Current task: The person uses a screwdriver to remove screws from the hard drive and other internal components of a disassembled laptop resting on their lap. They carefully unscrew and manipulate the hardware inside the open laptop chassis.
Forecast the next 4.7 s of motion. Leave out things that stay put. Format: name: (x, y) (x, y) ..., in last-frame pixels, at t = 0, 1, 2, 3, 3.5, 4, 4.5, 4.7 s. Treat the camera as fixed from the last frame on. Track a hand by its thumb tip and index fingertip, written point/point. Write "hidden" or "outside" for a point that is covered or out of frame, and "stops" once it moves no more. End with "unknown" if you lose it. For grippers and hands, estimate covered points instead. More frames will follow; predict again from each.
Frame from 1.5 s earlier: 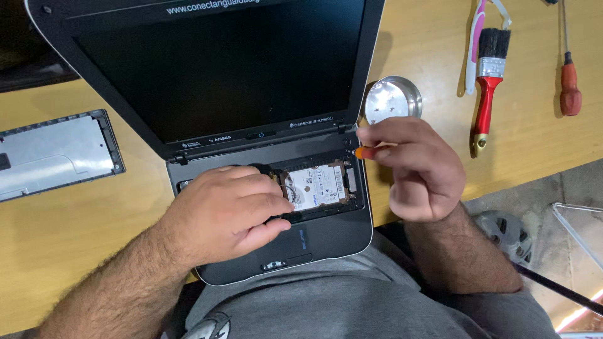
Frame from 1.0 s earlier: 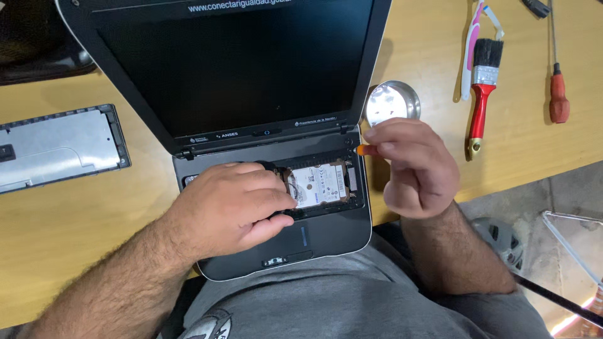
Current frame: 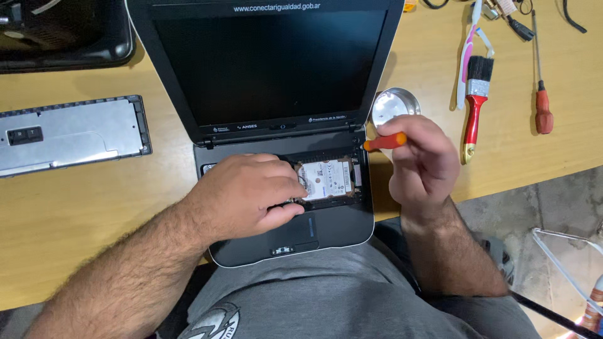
right hand: (403, 149)/(405, 127) (401, 148)/(402, 132) (407, 146)/(402, 131) (409, 158)/(395, 136) (381, 145)/(402, 120) (379, 145)/(397, 129) (402, 143)/(420, 132) (391, 142)/(406, 130)

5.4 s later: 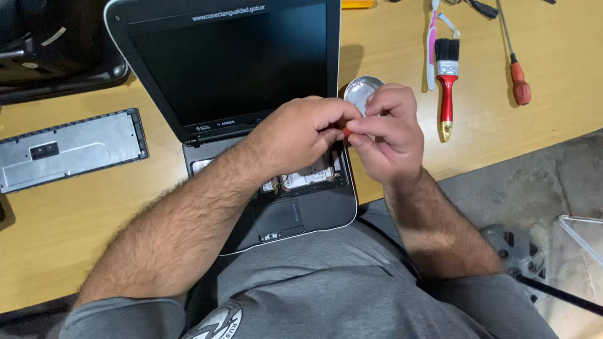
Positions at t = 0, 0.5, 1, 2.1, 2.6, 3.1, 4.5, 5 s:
red and orange screwdriver: (348, 132) (344, 127) (343, 127) (354, 126) (351, 132) (350, 134) (399, 109) (410, 113)
tiny silver screw: hidden hidden hidden (321, 134) (307, 141) (307, 142) hidden hidden
left hand: (346, 134)/(359, 124) (326, 116)/(335, 108) (341, 134)/(346, 113) (307, 153)/(310, 150) (313, 148)/(310, 132) (314, 143)/(310, 139) (277, 136)/(275, 140) (186, 125)/(180, 131)
right hand: (351, 134)/(349, 124) (354, 129)/(355, 120) (345, 144)/(345, 128) (365, 127)/(379, 117) (367, 142)/(389, 128) (366, 141)/(386, 128) (392, 110)/(385, 108) (413, 120)/(409, 91)

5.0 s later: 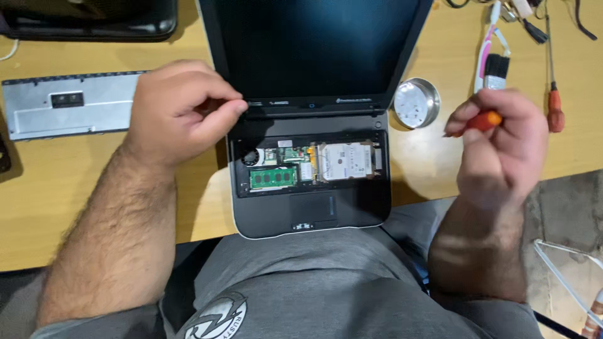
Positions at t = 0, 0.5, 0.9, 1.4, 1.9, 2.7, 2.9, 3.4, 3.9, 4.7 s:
red and orange screwdriver: (479, 123) (314, 134) (259, 132) (247, 130) (249, 131) (222, 137) (220, 138) (232, 134) (218, 140) (243, 128)
left hand: (246, 99)/(237, 104) (237, 101)/(241, 102) (203, 92)/(210, 90) (222, 134)/(233, 134) (226, 134)/(236, 135) (223, 136)/(238, 134) (226, 137)/(233, 132) (218, 137)/(235, 136) (226, 138)/(238, 135) (247, 138)/(249, 129)
right hand: (478, 132)/(485, 101) (322, 156)/(323, 130) (260, 152)/(258, 117) (249, 143)/(255, 120) (254, 146)/(258, 123) (236, 134)/(229, 135) (239, 127)/(227, 138) (243, 133)/(236, 127) (236, 138)/(231, 136) (253, 111)/(230, 119)

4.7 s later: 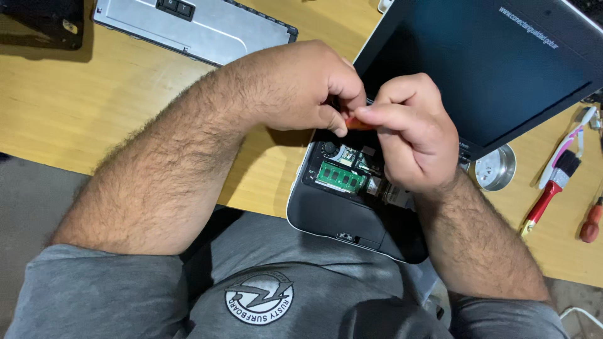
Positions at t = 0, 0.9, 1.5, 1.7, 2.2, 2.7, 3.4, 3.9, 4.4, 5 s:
red and orange screwdriver: (356, 123) (340, 120) (358, 125) (355, 123) (359, 122) (354, 117) (356, 120) (358, 121) (357, 117) (365, 113)
left hand: (346, 132)/(353, 125) (342, 135)/(335, 127) (360, 146)/(346, 117) (348, 151)/(344, 112) (351, 142)/(347, 119) (342, 125)/(351, 119) (352, 141)/(352, 109) (350, 132)/(344, 116) (332, 82)/(334, 89) (334, 80)/(342, 84)
right hand: (383, 114)/(363, 111) (373, 119)/(349, 127) (351, 141)/(363, 114) (359, 131)/(360, 112) (374, 126)/(360, 106) (368, 114)/(366, 110) (358, 125)/(360, 105) (353, 143)/(368, 102) (372, 116)/(354, 102) (369, 113)/(366, 90)

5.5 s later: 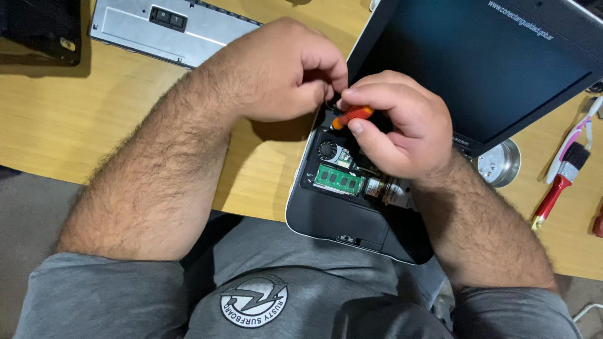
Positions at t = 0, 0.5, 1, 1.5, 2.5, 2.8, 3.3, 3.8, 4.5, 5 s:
red and orange screwdriver: (351, 116) (349, 117) (350, 118) (335, 126) (344, 123) (345, 121) (347, 120) (348, 121) (352, 118) (346, 121)
right hand: (351, 116)/(345, 95) (349, 117)/(343, 98) (352, 116)/(345, 99) (363, 118)/(338, 115) (349, 133)/(351, 124) (350, 126)/(353, 108) (354, 120)/(359, 100) (355, 120)/(353, 102) (367, 113)/(355, 104) (368, 115)/(350, 112)

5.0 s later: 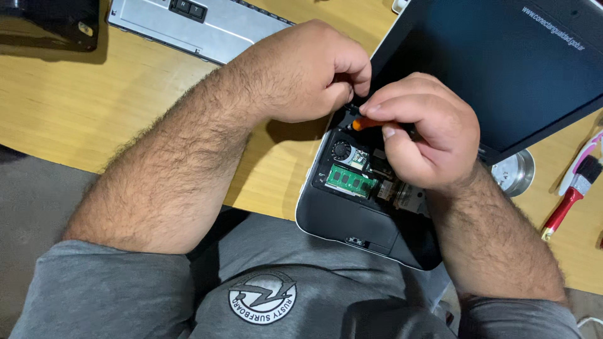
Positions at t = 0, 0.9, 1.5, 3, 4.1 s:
red and orange screwdriver: (366, 122) (388, 120) (362, 39) (352, 46) (373, 150)
left hand: (344, 89)/(359, 98) (374, 138)/(357, 121) (375, 69)/(383, 44) (364, 78)/(373, 56) (359, 168)/(370, 159)
right hand: (389, 118)/(371, 114) (400, 119)/(397, 107) (391, 134)/(415, 92) outside (425, 209)/(437, 124)

